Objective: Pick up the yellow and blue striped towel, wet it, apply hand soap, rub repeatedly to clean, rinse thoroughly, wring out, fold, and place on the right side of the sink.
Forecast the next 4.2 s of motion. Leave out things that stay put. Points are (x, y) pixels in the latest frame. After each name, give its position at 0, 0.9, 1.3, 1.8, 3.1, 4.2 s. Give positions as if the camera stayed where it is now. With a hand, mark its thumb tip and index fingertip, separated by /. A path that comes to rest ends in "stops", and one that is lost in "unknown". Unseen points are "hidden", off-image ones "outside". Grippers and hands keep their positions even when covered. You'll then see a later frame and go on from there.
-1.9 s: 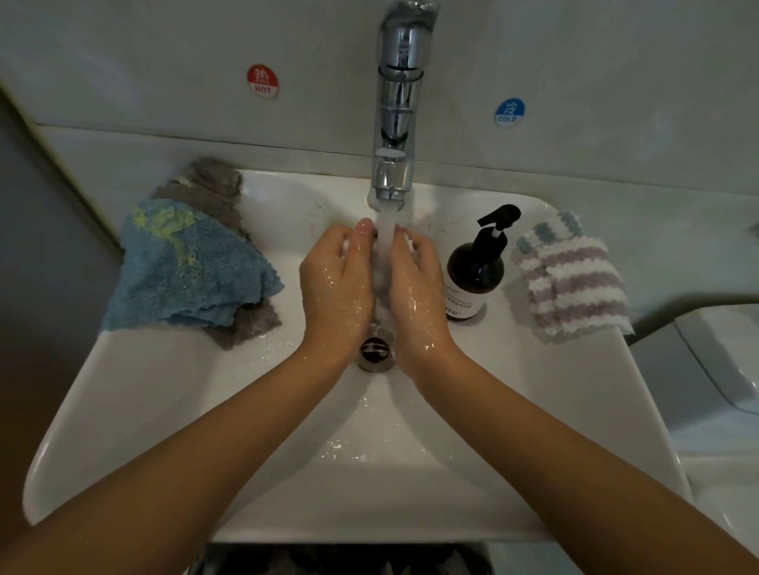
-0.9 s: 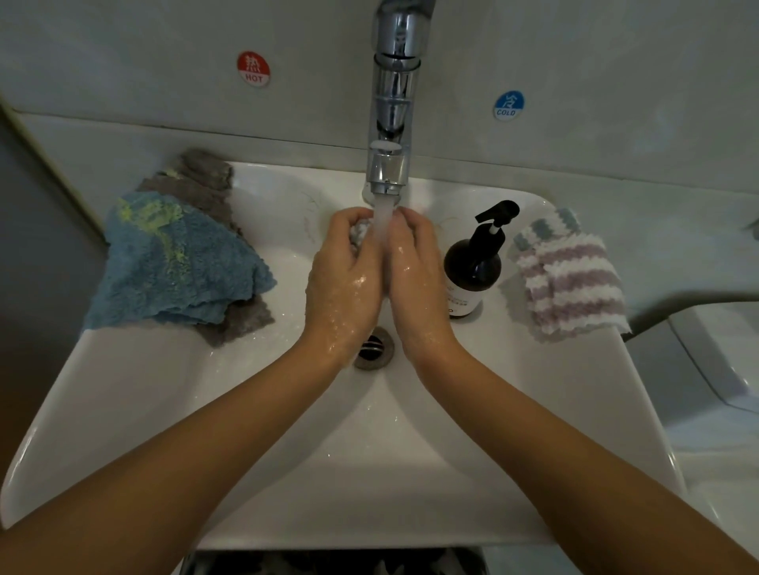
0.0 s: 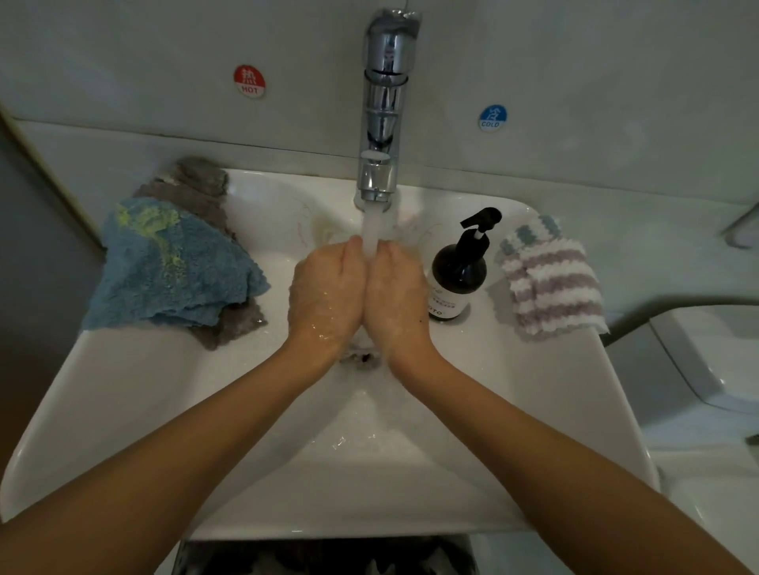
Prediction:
blue and white striped towel: hidden (373, 247) (365, 251) (407, 257) (369, 298) (367, 279)
chrome faucet lever: (393, 31) (393, 31) (393, 31) (393, 31) (389, 33) (389, 50)
left hand: (351, 234)/(371, 276) (354, 242)/(355, 219) (342, 245)/(351, 219) (374, 227)/(391, 268) (344, 237)/(348, 280) (350, 214)/(358, 244)
right hand: (371, 257)/(357, 262) (393, 231)/(395, 212) (376, 225)/(376, 215) (388, 224)/(378, 263) (399, 91)/outside (382, 234)/(344, 254)

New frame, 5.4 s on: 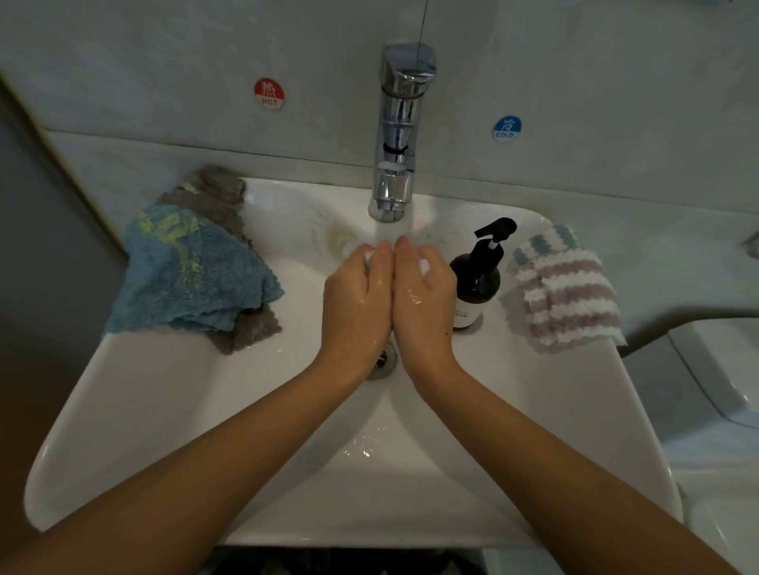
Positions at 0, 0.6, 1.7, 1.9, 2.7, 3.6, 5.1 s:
blue and white striped towel: (397, 263) (378, 260) hidden hidden hidden (423, 259) (414, 253)
left hand: (380, 242)/(401, 273) (394, 232)/(374, 224) (413, 241)/(409, 271) (410, 241)/(406, 289) (407, 248)/(410, 296) (442, 261)/(416, 216) (383, 159)/(384, 124)
right hand: (400, 240)/(390, 267) (408, 223)/(389, 236) (430, 223)/(409, 267) (426, 227)/(405, 274) (421, 242)/(402, 280) (401, 195)/(441, 210) (430, 139)/(415, 144)

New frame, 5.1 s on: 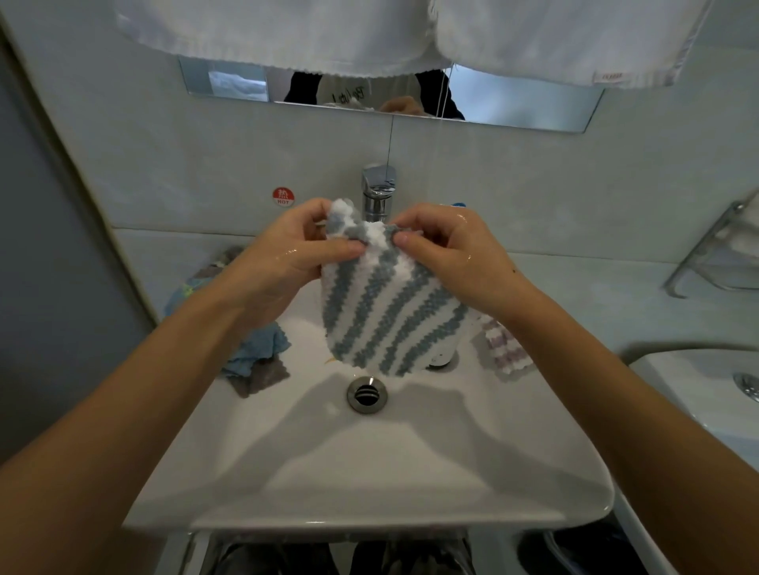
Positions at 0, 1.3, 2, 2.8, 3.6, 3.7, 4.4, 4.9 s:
blue and white striped towel: (385, 299) (364, 284) (377, 303) (394, 288) (379, 286) (378, 285) (370, 275) (368, 270)
left hand: (363, 244)/(363, 223) (283, 169)/(294, 207) (353, 209)/(350, 220) (366, 262)/(368, 240) (344, 213)/(333, 225) (345, 209)/(335, 223) (359, 268)/(369, 231) (354, 266)/(362, 208)
right hand: (391, 230)/(381, 235) (447, 251)/(441, 256) (418, 229)/(406, 232) (410, 239)/(388, 226) (429, 224)/(415, 230) (428, 219)/(415, 227) (398, 234)/(401, 220) (396, 252)/(394, 206)

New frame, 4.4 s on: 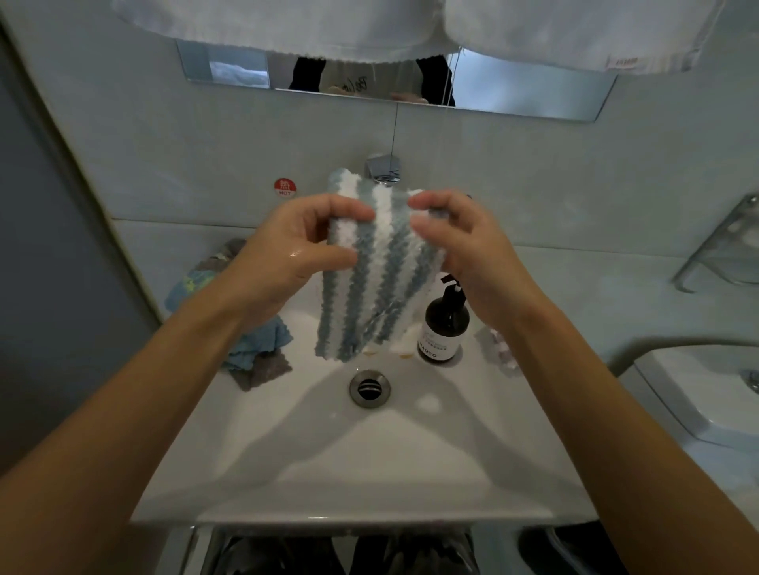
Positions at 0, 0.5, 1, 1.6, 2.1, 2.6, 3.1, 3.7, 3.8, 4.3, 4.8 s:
blue and white striped towel: (374, 267) (372, 262) (352, 281) (376, 284) (379, 289) (405, 299) (536, 351) (564, 334) (557, 340) (565, 340) (544, 345)
left hand: (363, 260)/(373, 221) (357, 258)/(366, 198) (339, 252)/(339, 190) (345, 246)/(334, 231) (349, 272)/(351, 233) (391, 265)/(388, 256) (552, 312)/(541, 298) (536, 308)/(513, 285) (537, 323)/(513, 291) (549, 333)/(544, 293) (537, 349)/(512, 308)
right hand: (403, 225)/(406, 211) (401, 243)/(399, 196) (382, 290)/(389, 211) (403, 275)/(377, 229) (396, 270)/(390, 226) (437, 272)/(447, 274) (546, 307)/(550, 310) (599, 305)/(599, 312) (595, 315)/(602, 312) (576, 332)/(580, 306) (567, 349)/(565, 323)

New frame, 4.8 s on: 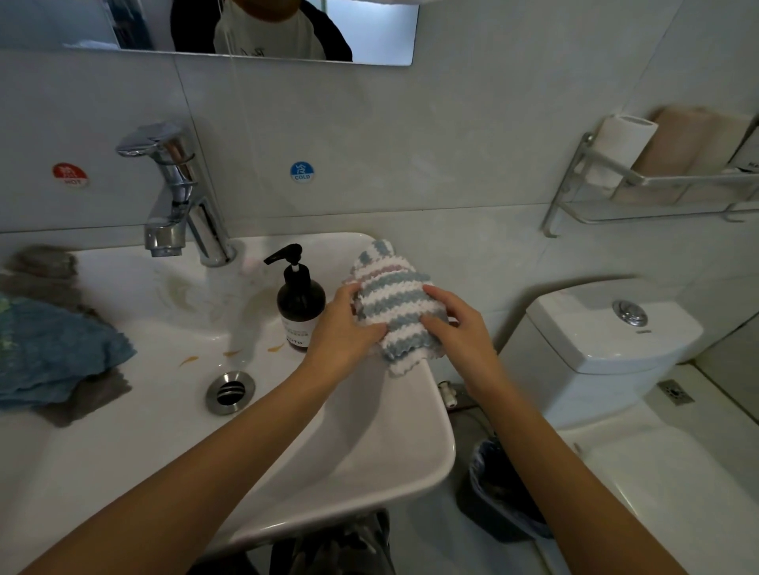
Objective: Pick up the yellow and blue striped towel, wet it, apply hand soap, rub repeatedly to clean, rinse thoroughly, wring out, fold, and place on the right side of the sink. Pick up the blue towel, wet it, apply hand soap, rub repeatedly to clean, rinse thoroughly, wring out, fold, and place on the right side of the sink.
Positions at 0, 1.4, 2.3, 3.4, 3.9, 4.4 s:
blue and white striped towel: (398, 314) (364, 300) stops
blue towel with yellow-green stain: (53, 351) (85, 352) (81, 331) (228, 339) (243, 340) (247, 332)
left hand: (389, 320)/(365, 279) (23, 300)/(9, 272) (18, 271)/outside (168, 302)/(184, 292) (180, 310)/(196, 289) (173, 287)/(195, 279)
right hand: (422, 314)/(420, 286) (142, 323)/(134, 314) (160, 314)/(160, 288) (199, 299)/(184, 289) (171, 197)/(194, 165) (141, 149)/(145, 130)

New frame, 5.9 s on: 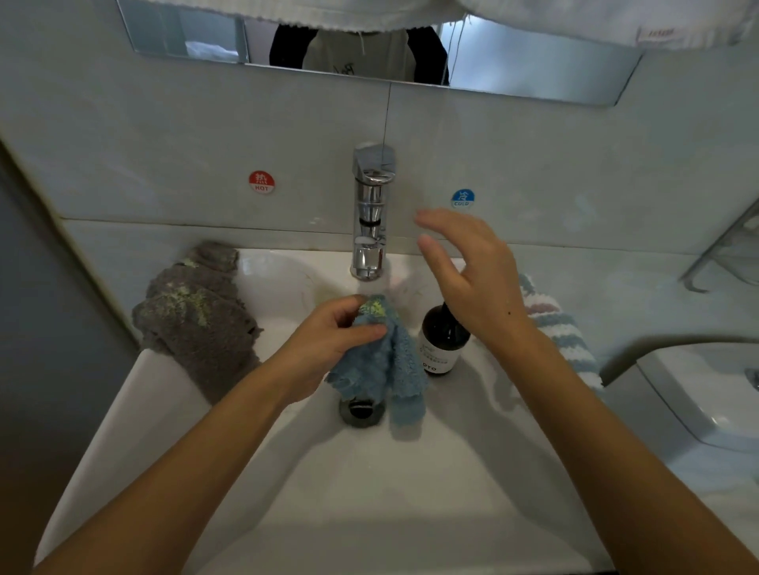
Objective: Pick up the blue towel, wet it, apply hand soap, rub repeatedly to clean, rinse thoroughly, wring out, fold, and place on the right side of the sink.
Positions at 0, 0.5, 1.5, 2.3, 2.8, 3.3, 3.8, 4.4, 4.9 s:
blue towel with yellow-green stain: (382, 359) (422, 352) (428, 370) (427, 364) (397, 361) (364, 358) (355, 359) (364, 346) (365, 349)
left hand: (385, 326)/(391, 316) (425, 316)/(428, 305) (444, 334)/(449, 324) (440, 327)/(445, 320) (400, 335)/(414, 329) (362, 336)/(385, 328) (334, 323)/(350, 315) (328, 322)/(331, 327) (333, 297)/(335, 307)
right hand: (424, 234)/(416, 216) (464, 305)/(459, 264) (457, 319)/(452, 272) (452, 327)/(450, 276) (434, 329)/(437, 266) (388, 306)/(364, 305) (370, 338)/(378, 336) (395, 327)/(377, 308) (385, 314)/(377, 297)

